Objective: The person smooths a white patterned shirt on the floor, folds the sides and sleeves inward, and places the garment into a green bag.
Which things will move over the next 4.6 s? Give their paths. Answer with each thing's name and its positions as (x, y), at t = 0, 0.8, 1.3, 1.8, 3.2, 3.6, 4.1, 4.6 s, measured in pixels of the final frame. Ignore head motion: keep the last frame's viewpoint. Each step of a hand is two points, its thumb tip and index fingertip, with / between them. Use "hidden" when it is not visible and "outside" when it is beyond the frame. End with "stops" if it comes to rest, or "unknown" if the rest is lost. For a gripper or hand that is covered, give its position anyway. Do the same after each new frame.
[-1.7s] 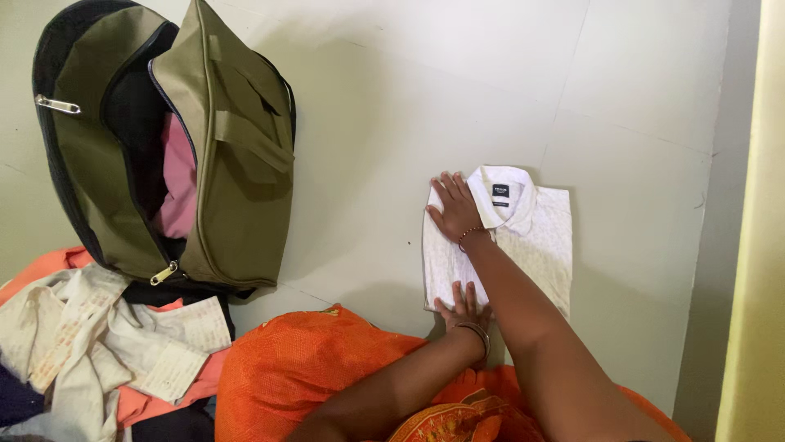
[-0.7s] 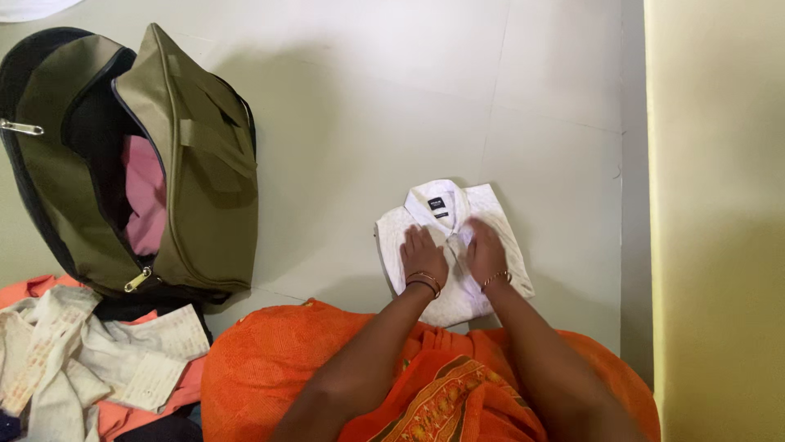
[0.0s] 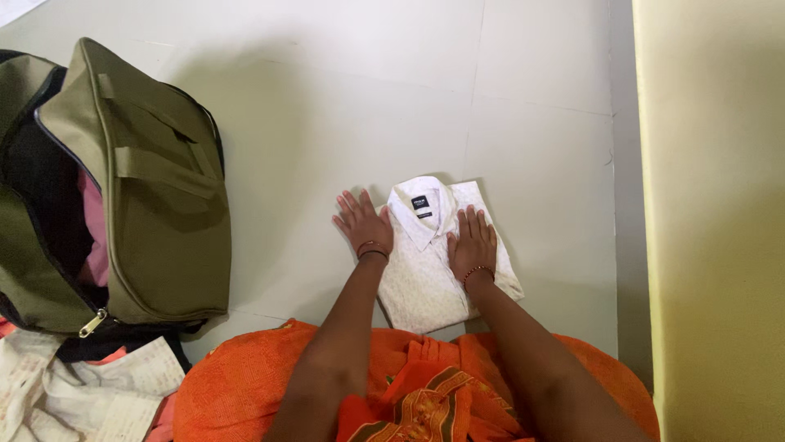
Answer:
white patterned shirt: (439, 255) (431, 250) (432, 242) (430, 244) (426, 237) stops
left hand: (391, 210)/(371, 190) (451, 256)/(446, 226) (449, 251)/(448, 224) (457, 262)/(449, 234) (403, 250)/(384, 225) (425, 249)/(400, 223) (439, 269)/(427, 238) (439, 269)/(428, 237)
right hand: (451, 236)/(463, 212) (448, 213)/(451, 193) (451, 244)/(456, 216) (456, 273)/(454, 244) (449, 271)/(448, 240) (448, 277)/(450, 246) (442, 244)/(447, 219) (457, 204)/(471, 180)

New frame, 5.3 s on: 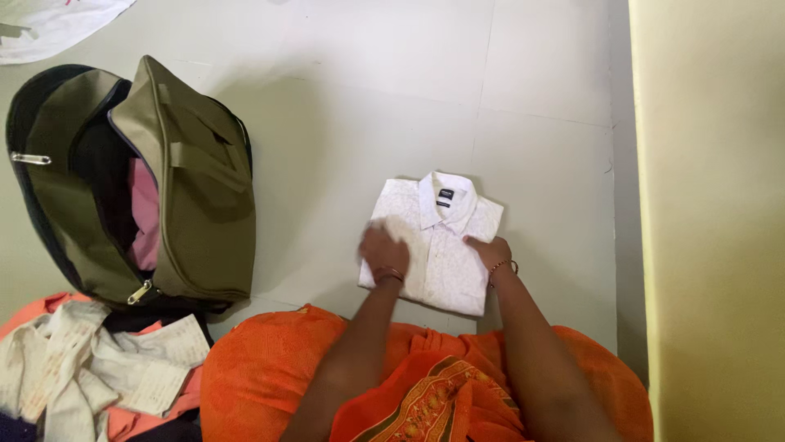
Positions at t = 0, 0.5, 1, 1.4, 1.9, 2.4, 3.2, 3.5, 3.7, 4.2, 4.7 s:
white patterned shirt: (433, 244) (451, 251) (443, 251) (460, 247) (472, 242) (567, 203) (357, 173) (364, 159) (371, 168) (379, 189) (384, 195)
olive green duffel bag: (139, 189) (139, 189) (139, 189) (139, 189) (189, 182) (364, 185) (374, 177) (380, 181) (380, 178) (384, 187) (389, 188)
left hand: (404, 242)/(382, 226) (433, 263)/(418, 228) (455, 324)/(456, 297) (204, 209)/(145, 195) (290, 175)/(285, 176) (449, 249)/(432, 216) (307, 239)/(296, 190) (312, 242)/(304, 192) (320, 245)/(316, 193) (329, 255)/(328, 198) (330, 257)/(336, 201)
right hand: (466, 238)/(485, 241) (463, 248)/(462, 241) (428, 257)/(456, 252) (451, 248)/(470, 252) (465, 238)/(478, 246) (559, 217)/(571, 224) (356, 152)/(373, 154) (356, 166)/(368, 160) (352, 208)/(363, 204) (384, 196)/(394, 196) (347, 227)/(345, 215)

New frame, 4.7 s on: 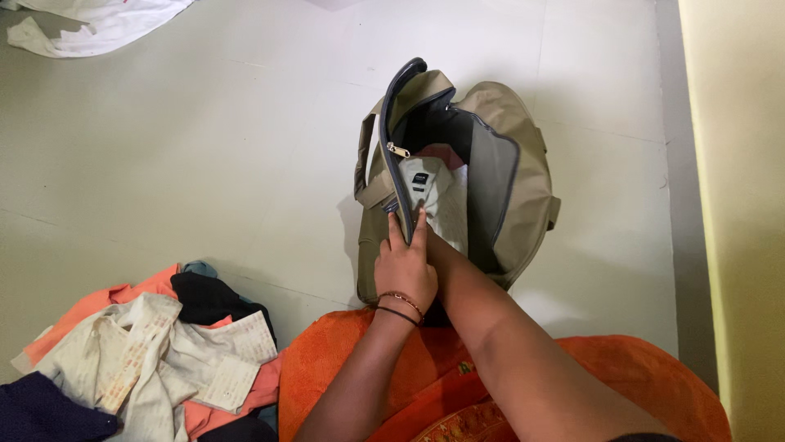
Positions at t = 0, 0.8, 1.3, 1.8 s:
olive green duffel bag: (454, 196) (469, 197) (467, 194) (474, 195)
left hand: (415, 266)/(422, 209) (431, 267)/(421, 206) stops
right hand: (403, 235)/(399, 223) (454, 198)/(460, 197) (454, 173)/(463, 166) (440, 199)/(458, 183)

